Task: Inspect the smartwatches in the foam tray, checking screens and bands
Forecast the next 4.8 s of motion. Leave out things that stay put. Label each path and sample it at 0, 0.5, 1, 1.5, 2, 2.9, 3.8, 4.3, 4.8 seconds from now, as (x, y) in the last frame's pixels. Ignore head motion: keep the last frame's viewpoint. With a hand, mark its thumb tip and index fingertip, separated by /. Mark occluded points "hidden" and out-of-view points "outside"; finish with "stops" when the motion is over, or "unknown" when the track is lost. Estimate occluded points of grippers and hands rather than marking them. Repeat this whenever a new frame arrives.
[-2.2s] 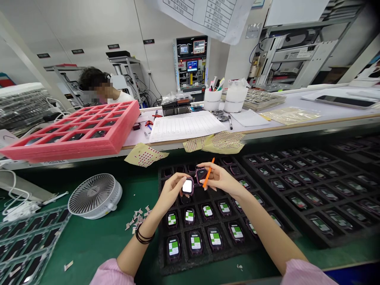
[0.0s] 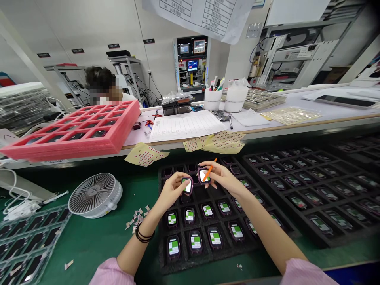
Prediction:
orange pry stick: (210, 170) (209, 169) (209, 171) (213, 170) (212, 167) (202, 175) (205, 186) (204, 188) (238, 178)
purple smartwatch: (187, 186) (186, 183) (183, 187) (186, 188) (188, 182) (192, 185) (192, 193) (193, 194) (191, 188)
purple smartwatch: (204, 176) (205, 176) (204, 175) (210, 174) (204, 176) (199, 182) (198, 191) (199, 190) (195, 186)
left hand: (190, 180)/(190, 179) (192, 184)/(188, 177) (187, 175)/(186, 180) (189, 176)/(189, 180) (194, 191)/(189, 174) (197, 192)/(193, 177) (197, 197)/(198, 181) (196, 198)/(199, 182) (194, 197)/(193, 177)
right hand: (203, 172)/(198, 166) (203, 171)/(199, 166) (202, 182)/(199, 167) (204, 167)/(202, 168) (204, 168)/(197, 166) (198, 175)/(192, 172) (198, 194)/(189, 181) (195, 197)/(187, 182) (230, 175)/(212, 181)

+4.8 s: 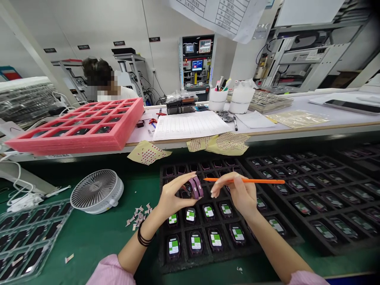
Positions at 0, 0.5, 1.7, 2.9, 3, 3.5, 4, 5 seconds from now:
orange pry stick: (244, 180) (241, 186) (241, 180) (221, 181) (222, 181) (226, 175) (234, 183) (249, 178)
purple smartwatch: (194, 188) (194, 189) (196, 186) (185, 176) (186, 177) (198, 191) (202, 193) hidden
purple smartwatch: (198, 187) (199, 188) (201, 185) (201, 178) (202, 178) (210, 179) (216, 183) hidden
left hand: (197, 197)/(197, 177) (197, 198)/(198, 177) (198, 195)/(199, 176) (190, 184)/(184, 168) (190, 184)/(184, 168) (201, 198)/(203, 184) (205, 198)/(204, 188) (230, 189)/(225, 183)
right hand: (236, 176)/(216, 183) (228, 183)/(210, 192) (222, 174)/(213, 178) (206, 176)/(217, 183) (206, 176)/(217, 182) (212, 171)/(222, 178) (217, 184)/(230, 186) (243, 178)/(243, 179)

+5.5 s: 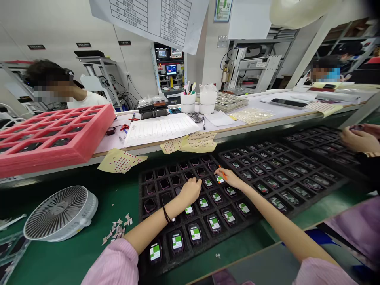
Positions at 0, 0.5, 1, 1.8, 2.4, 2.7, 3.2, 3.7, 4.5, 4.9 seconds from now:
orange pry stick: (221, 174) (227, 173) (219, 166) (191, 170) (190, 172) (191, 171) (192, 169) (190, 172) (193, 171) (190, 174)
purple smartwatch: (208, 182) (208, 183) (201, 178) (165, 186) (166, 186) (166, 186) (166, 184) (163, 182) (162, 185) (164, 182)
purple smartwatch: (220, 179) (221, 177) (210, 171) (169, 176) (171, 176) (170, 176) (170, 175) (169, 174) (173, 177) (170, 177)
left hand: (199, 186)/(200, 186) (210, 189)/(206, 180) (206, 184)/(201, 175) (165, 180)/(169, 177) (165, 181)/(170, 177) (167, 182)/(170, 177) (171, 193)/(168, 176) (168, 185)/(165, 174) (160, 178)/(166, 177) (165, 183)/(166, 174)
right hand: (216, 172)/(215, 176) (220, 171)/(217, 172) (211, 171)/(208, 164) (180, 174)/(177, 169) (178, 176)/(178, 171) (180, 172)/(178, 171) (182, 170)/(178, 170) (178, 180)/(176, 170) (181, 171)/(179, 172) (179, 181)/(177, 173)

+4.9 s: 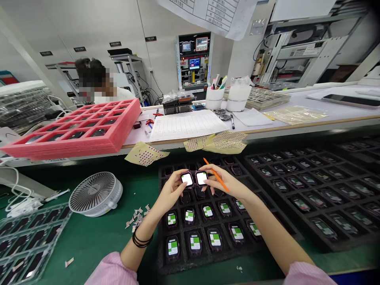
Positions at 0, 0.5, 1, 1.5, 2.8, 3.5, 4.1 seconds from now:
purple smartwatch: (202, 178) (202, 179) (207, 182) (205, 180) (209, 177) (206, 178) (211, 179)
left hand: (188, 181)/(188, 171) (190, 182)/(189, 173) (189, 179)/(189, 180) (188, 178)/(190, 177) (192, 185)/(190, 174) (189, 182)/(188, 177) (187, 178)/(186, 177)
right hand: (203, 181)/(200, 172) (202, 182)/(201, 172) (202, 176)/(204, 175) (202, 188)/(202, 174) (204, 173)/(205, 172) (204, 183)/(204, 173) (206, 170)/(208, 174)

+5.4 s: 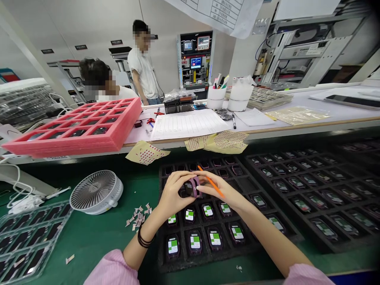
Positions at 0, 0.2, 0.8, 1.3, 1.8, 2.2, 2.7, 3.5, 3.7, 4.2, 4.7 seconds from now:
orange pry stick: (210, 181) (216, 188) (213, 191) (237, 186) (239, 194) (238, 194) (243, 198) (222, 183) (208, 187) (216, 186) (214, 186)
left hand: (194, 193)/(198, 178) (198, 197)/(202, 181) (201, 199)/(205, 184) (194, 194)/(195, 177) (194, 194)/(195, 177) (193, 194)/(194, 177) (195, 194)/(197, 177) (192, 192)/(194, 176) (194, 193)/(197, 177) (202, 198)/(200, 179) (197, 196)/(204, 194)
right hand: (197, 190)/(191, 177) (200, 195)/(191, 184) (197, 201)/(191, 185) (237, 175)/(214, 181) (234, 184)/(218, 196) (230, 184)/(216, 196) (234, 186)/(219, 200) (207, 183)/(211, 190) (191, 194)/(206, 191) (197, 192)/(213, 190) (199, 196)/(213, 189)

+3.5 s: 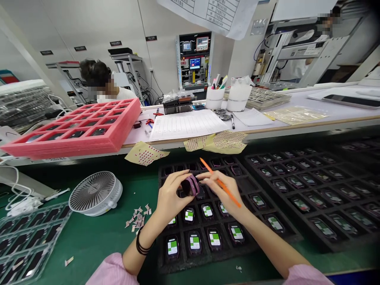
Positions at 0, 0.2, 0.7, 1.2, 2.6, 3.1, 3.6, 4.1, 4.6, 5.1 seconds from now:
orange pry stick: (220, 183) (207, 188) (214, 187) (213, 187) (224, 165) (232, 170) (225, 168) (222, 186) (221, 188) (221, 190)
purple smartwatch: (190, 187) (187, 192) (188, 193) (188, 191) (177, 176) (178, 177) (182, 181) (183, 185) (181, 186) (180, 187)
purple smartwatch: (195, 185) (194, 188) (198, 188) (196, 187) (214, 173) (233, 184) (232, 189) (232, 189) hidden hidden
left hand: (191, 192)/(193, 177) (193, 194)/(196, 178) (201, 198)/(199, 180) (196, 197)/(203, 194) (181, 182)/(179, 167) (184, 186)/(180, 168) (189, 182)/(187, 172) (190, 187)/(188, 180) stops
right hand: (206, 183)/(210, 191) (190, 194)/(205, 192) (196, 193)/(212, 191) (197, 197)/(212, 189) (214, 175)/(227, 177) (230, 188)/(233, 184) (224, 166)/(222, 182) (229, 179)/(218, 194) (229, 180)/(214, 195) (227, 183)/(212, 197)

